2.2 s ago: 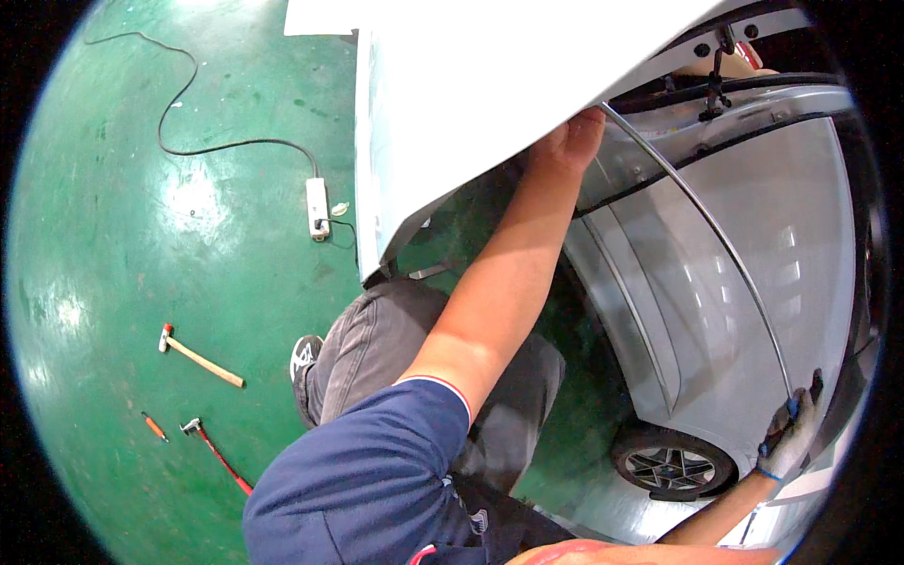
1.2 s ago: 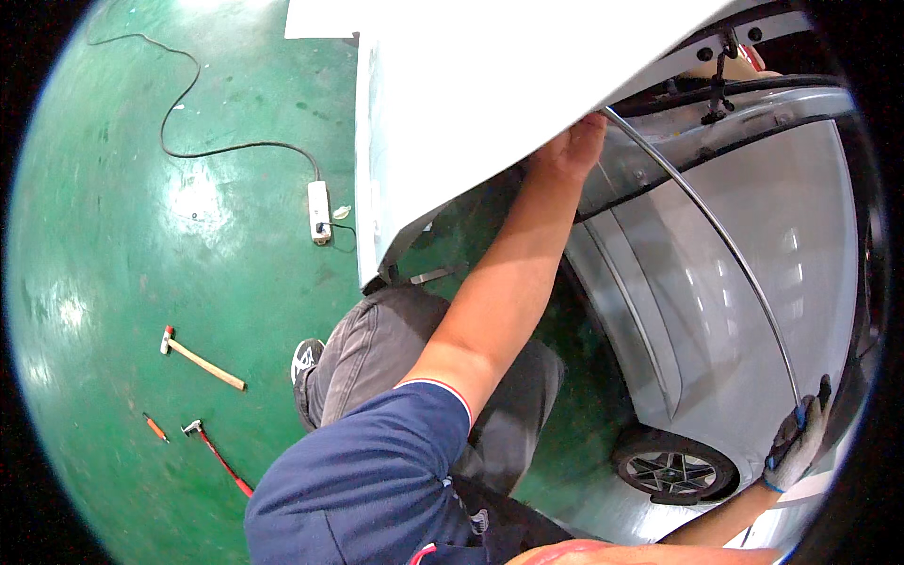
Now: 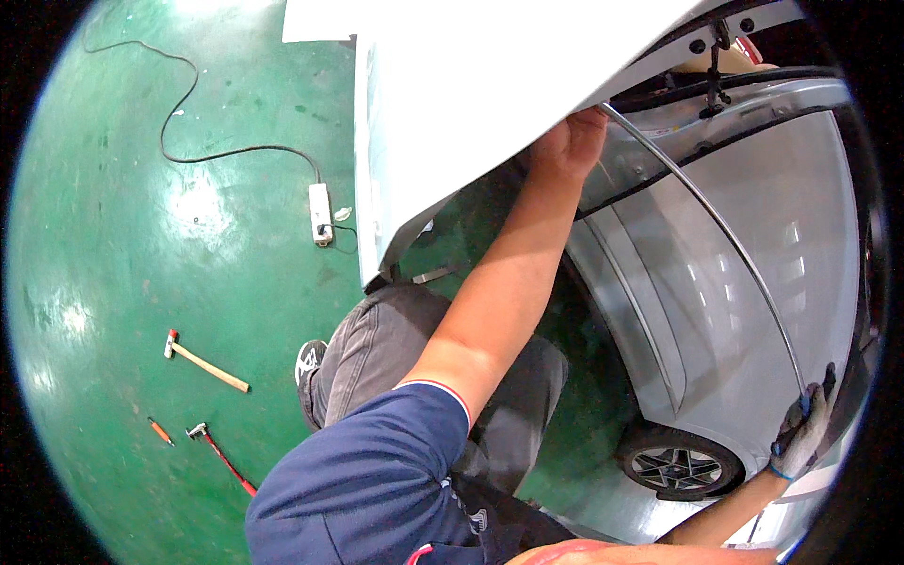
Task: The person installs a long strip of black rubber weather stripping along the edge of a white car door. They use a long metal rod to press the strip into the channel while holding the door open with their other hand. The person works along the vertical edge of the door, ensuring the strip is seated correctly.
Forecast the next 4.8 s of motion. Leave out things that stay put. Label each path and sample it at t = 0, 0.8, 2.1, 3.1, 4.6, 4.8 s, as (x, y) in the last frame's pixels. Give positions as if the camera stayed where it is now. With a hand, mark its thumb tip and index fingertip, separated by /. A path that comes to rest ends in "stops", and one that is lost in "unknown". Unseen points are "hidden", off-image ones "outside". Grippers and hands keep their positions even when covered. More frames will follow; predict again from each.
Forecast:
long metal rod with blue handle: (727, 234) (722, 224) (725, 219) (723, 198) (707, 208) (734, 243)
left hand: (537, 73)/(556, 60) (548, 74)/(565, 64) (553, 67)/(577, 65) (571, 81)/(593, 74) (332, 143)/(344, 149) (264, 17)/(272, 27)
right hand: (821, 388)/(829, 365) (818, 373)/(828, 353) (819, 365)/(827, 347) (822, 322)/(826, 310) (814, 328)/(820, 326) (819, 334)/(824, 335)

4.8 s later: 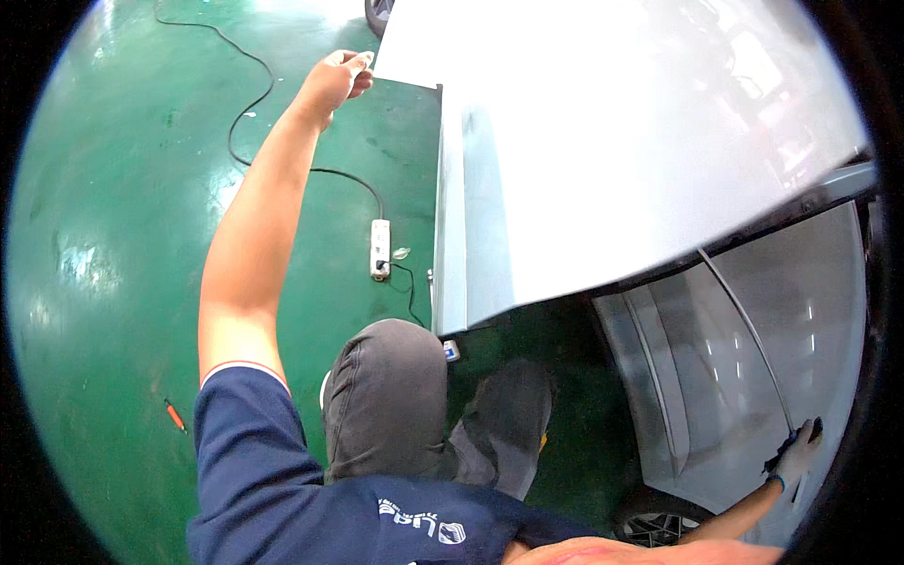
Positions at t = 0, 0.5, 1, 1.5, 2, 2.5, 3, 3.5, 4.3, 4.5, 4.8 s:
long metal rod with blue handle: (751, 332) (752, 344) (751, 356) (751, 368) (732, 322) (734, 323) (730, 306) (742, 326) (758, 303) stops
white rectangular light panel: (415, 37) (434, 20) (435, 22) (385, 37) (424, 38) (431, 42) (419, 68) stops
left hand: (368, 54)/(372, 64) (401, 37)/(380, 29) (411, 24)/(398, 31) (344, 44)/(344, 48) (386, 38)/(384, 44) (379, 48)/(354, 43) (685, 297)/(675, 303) (646, 184)/(652, 180) (650, 182)/(662, 179) (648, 184)/(660, 180) (644, 179)/(655, 174)
right hand: (814, 422)/(819, 422) (807, 446)/(811, 445) (803, 455)/(807, 452) (803, 434)/(807, 432) (806, 431)/(810, 427) (804, 434)/(809, 431) (806, 430)/(810, 426) (804, 439)/(806, 435) (833, 401)/(837, 398) (832, 395)/(834, 393) (833, 391)/(835, 388)

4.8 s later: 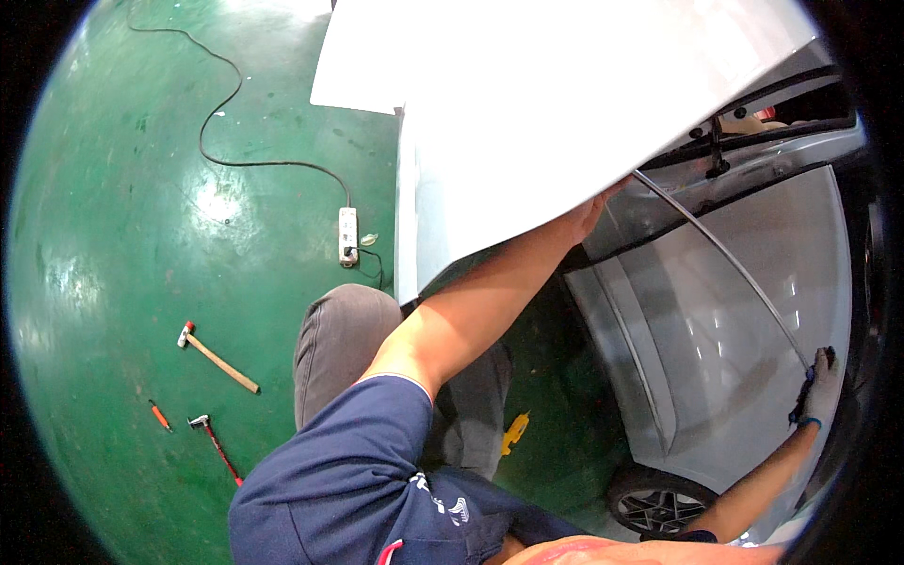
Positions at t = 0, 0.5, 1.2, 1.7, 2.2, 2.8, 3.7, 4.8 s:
right hand: (822, 354)/(824, 352) (822, 360)/(824, 360) (818, 363)/(821, 359) (816, 364)/(818, 362) (818, 370)/(822, 365) stops

